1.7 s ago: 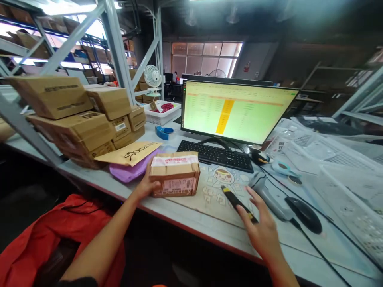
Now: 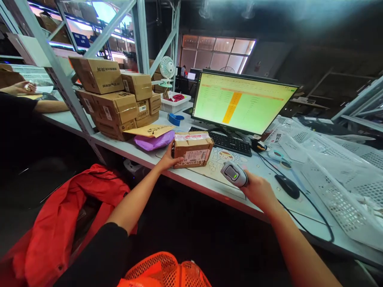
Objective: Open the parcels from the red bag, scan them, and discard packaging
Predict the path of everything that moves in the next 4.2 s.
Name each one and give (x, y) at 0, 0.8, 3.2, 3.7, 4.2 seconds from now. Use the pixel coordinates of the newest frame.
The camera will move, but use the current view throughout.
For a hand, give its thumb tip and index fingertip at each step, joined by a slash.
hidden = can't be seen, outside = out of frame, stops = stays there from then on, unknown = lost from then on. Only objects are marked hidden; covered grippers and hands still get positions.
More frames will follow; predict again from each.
grey barcode scanner: (238, 176) hidden (268, 180) stops
right hand: (240, 181)/(239, 177) (240, 153)/(237, 151) unknown

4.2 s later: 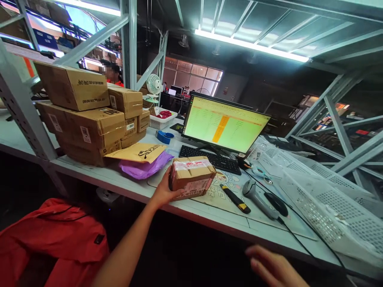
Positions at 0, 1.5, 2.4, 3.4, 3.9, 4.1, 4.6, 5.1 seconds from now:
taped brown cardboard box: (192, 177) (195, 180) (190, 173) (212, 191) (205, 191) (202, 187) (207, 189) (205, 189)
black and yellow utility knife: (235, 199) (237, 182) (245, 200) (262, 198) (261, 199) (261, 199) (251, 210) (251, 210)
left hand: (184, 190)/(172, 164) (186, 196)/(179, 169) (187, 186)/(195, 160) (199, 207)/(191, 169) (193, 210)/(184, 173) (193, 199)/(184, 169) (214, 190)/(208, 182) (218, 189)/(209, 182)
right hand: (248, 244)/(245, 241) (222, 170)/(224, 178) (228, 185)/(225, 176) (235, 186)/(225, 175) unknown

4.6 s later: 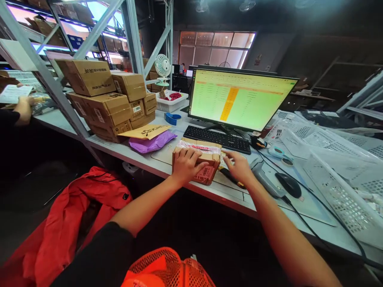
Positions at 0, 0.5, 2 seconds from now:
left hand: (205, 162)/(201, 155) (208, 161)/(201, 155) (204, 173)/(204, 156)
right hand: (223, 158)/(220, 153) (202, 142)/(204, 143) (204, 129)/(206, 137)

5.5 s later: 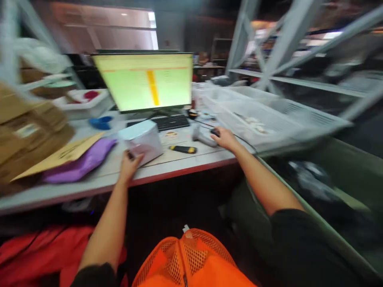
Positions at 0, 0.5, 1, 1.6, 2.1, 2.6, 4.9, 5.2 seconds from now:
yellow padded envelope: (63, 155) (63, 155) (63, 155) (63, 155) (63, 155) (63, 155) (56, 141) (25, 139)
grey barcode scanner: (205, 136) (192, 130) (169, 127) (163, 146) (179, 128) hidden (193, 135) (192, 133)
white wrapped product box: (142, 143) (143, 141) (146, 139) (147, 141) (151, 142) (150, 142) hidden hidden
left hand: (151, 146)/(148, 143) (138, 153)/(130, 149) (148, 143)/(127, 128) (144, 144)/(130, 132) (151, 157)/(134, 145) (150, 158)/(139, 151) (47, 154)/(50, 157) unknown
right hand: (209, 136)/(210, 130) (190, 136)/(195, 135) (169, 138)/(179, 136) (170, 153)/(172, 149) (181, 135)/(184, 132) (176, 128)/(177, 122) (195, 138)/(197, 134) (191, 137)/(196, 130)

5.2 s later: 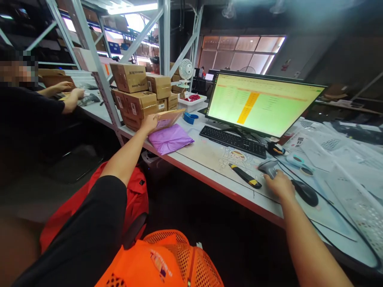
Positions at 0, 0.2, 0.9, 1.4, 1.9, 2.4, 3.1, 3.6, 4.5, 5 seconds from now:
yellow padded envelope: (165, 112) (159, 107) (217, 149) (191, 148) (187, 146) (188, 147) (211, 162) (217, 164) (218, 166) (215, 164)
grey barcode scanner: (271, 170) (269, 167) (249, 164) (269, 163) (274, 175) stops
black and yellow utility knife: (245, 176) (245, 176) (245, 176) (245, 176) (245, 176) (245, 176) (269, 163) (223, 169) (256, 184) (260, 186)
right hand: (263, 173)/(275, 171) (262, 172)/(273, 171) (244, 180)/(242, 172) (263, 169)/(270, 172) (243, 152)/(244, 153) (239, 145)/(242, 150) (269, 167)/(268, 164) (225, 166)/(218, 165) (253, 182)/(253, 177) (210, 179)/(209, 176)

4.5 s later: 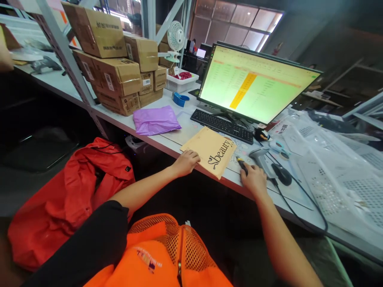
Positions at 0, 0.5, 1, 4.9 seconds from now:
yellow padded envelope: (209, 151) (206, 149) (203, 145) (340, 257)
left hand: (196, 163)/(199, 163) (196, 165)/(197, 167) (198, 166)/(198, 168) (187, 184)/(183, 170)
right hand: (241, 166)/(241, 161) (201, 164)/(200, 161) (218, 139)/(215, 140) outside

